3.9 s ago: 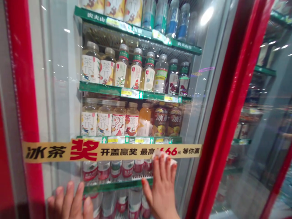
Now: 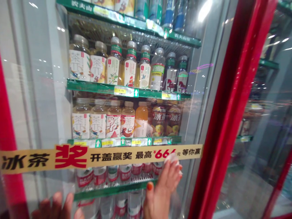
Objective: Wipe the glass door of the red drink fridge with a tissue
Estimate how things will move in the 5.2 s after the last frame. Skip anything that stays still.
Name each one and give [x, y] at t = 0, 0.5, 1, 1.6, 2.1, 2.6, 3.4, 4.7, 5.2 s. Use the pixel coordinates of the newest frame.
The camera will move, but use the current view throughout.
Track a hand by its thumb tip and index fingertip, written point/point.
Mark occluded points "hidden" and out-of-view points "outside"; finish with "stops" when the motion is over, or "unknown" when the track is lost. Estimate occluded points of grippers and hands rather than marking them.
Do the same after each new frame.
white tissue: [172, 161] [190, 171] [188, 166] [185, 150] [192, 150] [189, 147] [168, 177] [26, 47] [74, 48]
right hand: [140, 186]/[164, 167] [163, 184]/[184, 174] [163, 184]/[181, 171] [161, 170]/[179, 156] [165, 169]/[182, 154] [167, 166]/[183, 152] [153, 193]/[167, 180] [7, 127]/[11, 69] [64, 98]/[64, 56]

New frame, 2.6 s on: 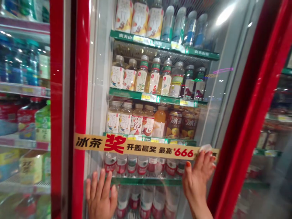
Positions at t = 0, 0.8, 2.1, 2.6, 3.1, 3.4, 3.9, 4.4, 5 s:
white tissue: [206, 150] [184, 176] [106, 72] [130, 72] [164, 101] [237, 57] [237, 40] [129, 71] [172, 155]
left hand: [112, 185]/[109, 176] [113, 185]/[109, 175] [106, 186]/[107, 177] [109, 128]/[103, 109] [114, 125]/[114, 106] [115, 125]/[114, 107] [115, 125]/[114, 106] [113, 126]/[112, 108] [120, 135]/[121, 118]
right hand: [184, 166]/[200, 154] [170, 188]/[184, 177] [93, 119]/[96, 85] [121, 103]/[123, 76] [156, 120]/[166, 95] [197, 78]/[211, 64] [206, 58]/[223, 44] [106, 95]/[109, 69] [154, 171]/[169, 156]

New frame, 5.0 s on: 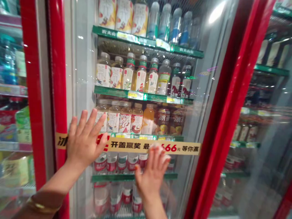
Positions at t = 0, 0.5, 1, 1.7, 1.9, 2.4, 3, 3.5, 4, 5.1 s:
white tissue: [157, 150] [187, 164] [183, 175] [149, 190] [188, 170] [191, 177] [173, 175] [171, 175] [176, 161] [137, 173]
left hand: [105, 133]/[104, 116] [105, 170]/[104, 158] unknown
right hand: [140, 165]/[153, 151] [166, 175]/[182, 167] [159, 186]/[176, 179] [133, 201]/[143, 187] [162, 184]/[180, 175] [164, 188]/[181, 182] [149, 189]/[164, 178] [148, 190]/[163, 179] [155, 175]/[169, 165] [130, 187]/[134, 171]

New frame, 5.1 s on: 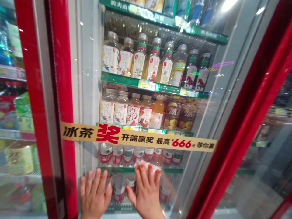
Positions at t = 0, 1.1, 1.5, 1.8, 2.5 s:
white tissue: [146, 168] [142, 177] [170, 160] [170, 185] [141, 152]
left hand: [111, 181]/[106, 173] [109, 182]/[105, 175] [108, 182]/[105, 174] [107, 182]/[106, 175] [92, 207]/[93, 189]
right hand: [138, 181]/[143, 165] [135, 188]/[136, 172] [152, 173]/[162, 161] [157, 193]/[160, 182] [121, 172]/[121, 155]

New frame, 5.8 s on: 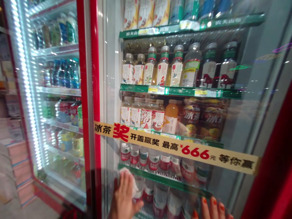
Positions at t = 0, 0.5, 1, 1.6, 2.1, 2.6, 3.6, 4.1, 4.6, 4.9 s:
white tissue: [129, 181] [113, 185] [113, 166] [130, 147] [129, 144] [125, 140] [121, 148] [124, 147] [117, 150] [152, 172]
left hand: [143, 196]/[134, 174] [132, 190]/[119, 178] [131, 172]/[115, 160] [151, 170]/[132, 148] [147, 167]/[129, 145] [145, 159]/[127, 141] [140, 163]/[124, 147] [140, 163]/[126, 148] [134, 167]/[117, 149] [165, 201]/[159, 171]

